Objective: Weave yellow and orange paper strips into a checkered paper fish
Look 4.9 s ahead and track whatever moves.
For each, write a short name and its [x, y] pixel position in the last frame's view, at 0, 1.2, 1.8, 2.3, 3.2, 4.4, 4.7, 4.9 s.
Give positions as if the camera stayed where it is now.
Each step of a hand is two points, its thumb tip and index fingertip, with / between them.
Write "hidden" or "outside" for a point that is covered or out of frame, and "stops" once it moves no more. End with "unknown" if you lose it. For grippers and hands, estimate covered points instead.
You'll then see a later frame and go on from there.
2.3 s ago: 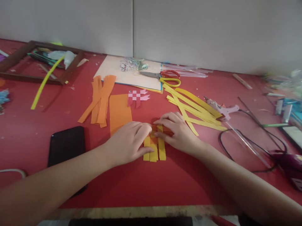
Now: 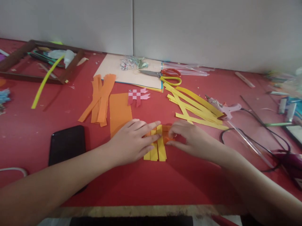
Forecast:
left hand: [153, 145]/[158, 137] [153, 146]/[160, 135] [153, 145]/[160, 135] [153, 145]/[160, 135] [153, 143]/[160, 129] [143, 139]/[148, 135] [144, 139]/[148, 137] [144, 138]/[148, 138]
right hand: [168, 140]/[172, 140] [171, 144]/[172, 147] [172, 145]/[172, 148] [172, 145]/[173, 150] [172, 139]/[175, 145] [170, 141]/[163, 138] [171, 140]/[162, 136] [170, 142]/[164, 139]

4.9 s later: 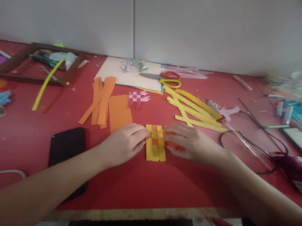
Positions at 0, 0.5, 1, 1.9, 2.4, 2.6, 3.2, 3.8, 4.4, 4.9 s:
left hand: [144, 140]/[147, 140] [150, 148]/[157, 134] [155, 166]/[161, 138] [155, 179]/[156, 134] [155, 180]/[157, 134] unknown
right hand: [170, 144]/[164, 141] [173, 137]/[166, 138] [174, 139]/[171, 142] [170, 134]/[170, 136] [185, 133]/[177, 133] [181, 131]/[176, 132] [177, 128]/[170, 123] [175, 128]/[166, 127] [170, 127]/[168, 126] [168, 133]/[171, 133]

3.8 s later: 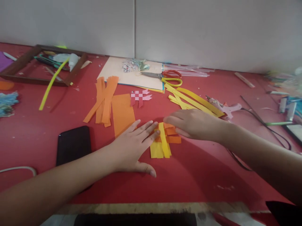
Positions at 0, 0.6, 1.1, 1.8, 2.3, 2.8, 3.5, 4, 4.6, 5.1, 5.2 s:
left hand: [157, 176]/[159, 132] [158, 177]/[159, 132] [159, 167]/[157, 131] [159, 170]/[157, 132] [159, 175]/[158, 132] [159, 176]/[158, 132] [158, 177]/[160, 133] [159, 174]/[160, 133] [150, 142]/[155, 136] [152, 142]/[160, 134] [154, 142]/[160, 134]
right hand: [178, 126]/[169, 125] [173, 125]/[170, 124] [170, 131]/[173, 130] [171, 132]/[173, 130] [173, 129]/[171, 123] [173, 129]/[168, 124] [169, 128]/[168, 131] [169, 127]/[167, 131] [165, 131]/[160, 128] [165, 136]/[161, 128] [166, 137]/[162, 130]

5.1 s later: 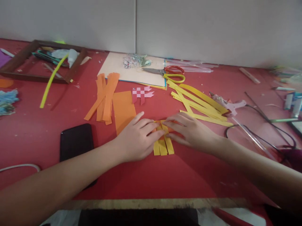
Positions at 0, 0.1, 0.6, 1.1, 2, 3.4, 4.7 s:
left hand: [155, 140]/[163, 132] [157, 140]/[162, 131] [156, 140]/[163, 131] [156, 140]/[165, 132] [157, 137]/[162, 123] [152, 136]/[155, 134] [152, 135]/[155, 134]
right hand: [168, 133]/[163, 126] [168, 134]/[165, 127] [174, 140]/[170, 136] [175, 136]/[168, 136] [174, 138]/[171, 137] [162, 138]/[167, 144] unknown

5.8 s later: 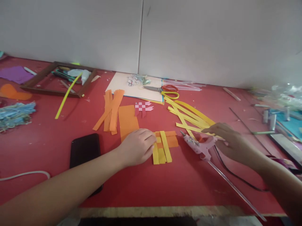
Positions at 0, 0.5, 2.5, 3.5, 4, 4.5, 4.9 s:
bunch of yellow paper strips: [190, 117] [189, 115] [184, 112] [167, 78] [133, 87] [109, 97] [109, 109]
left hand: [153, 144]/[155, 143] [153, 144]/[155, 143] [135, 100]/[137, 100] [172, 85]/[161, 75] [154, 81]/[150, 79] [112, 103]/[106, 100] [113, 112]/[110, 102]
right hand: [214, 140]/[201, 133] [184, 121]/[191, 104] [185, 119]/[185, 114] [151, 73]/[150, 72] [119, 70]/[125, 78] [170, 95]/[170, 95] [214, 152]/[204, 139]

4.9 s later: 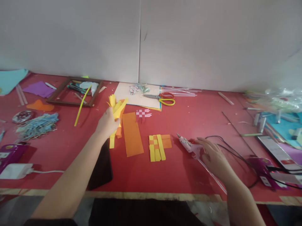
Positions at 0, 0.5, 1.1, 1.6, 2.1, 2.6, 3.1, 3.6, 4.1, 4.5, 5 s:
pink hot glue gun: [190, 146] [194, 133] [195, 129] stops
left hand: [118, 119]/[115, 111] [119, 118]/[112, 107] [160, 155]/[161, 146] [161, 158]/[159, 151] [161, 158]/[161, 148] [160, 158]/[160, 148] [155, 152]/[160, 146] [156, 143]/[158, 145] [156, 143]/[158, 142] [156, 144]/[159, 142] [155, 144]/[160, 139]
right hand: [203, 152]/[195, 141] [209, 135]/[198, 128] [172, 139]/[170, 141] [171, 139]/[170, 140] [171, 139]/[170, 140] [167, 140]/[167, 143] [174, 139]/[173, 141] [170, 140]/[169, 141] [172, 141]/[170, 142] [169, 140]/[166, 138] [169, 139]/[166, 143]

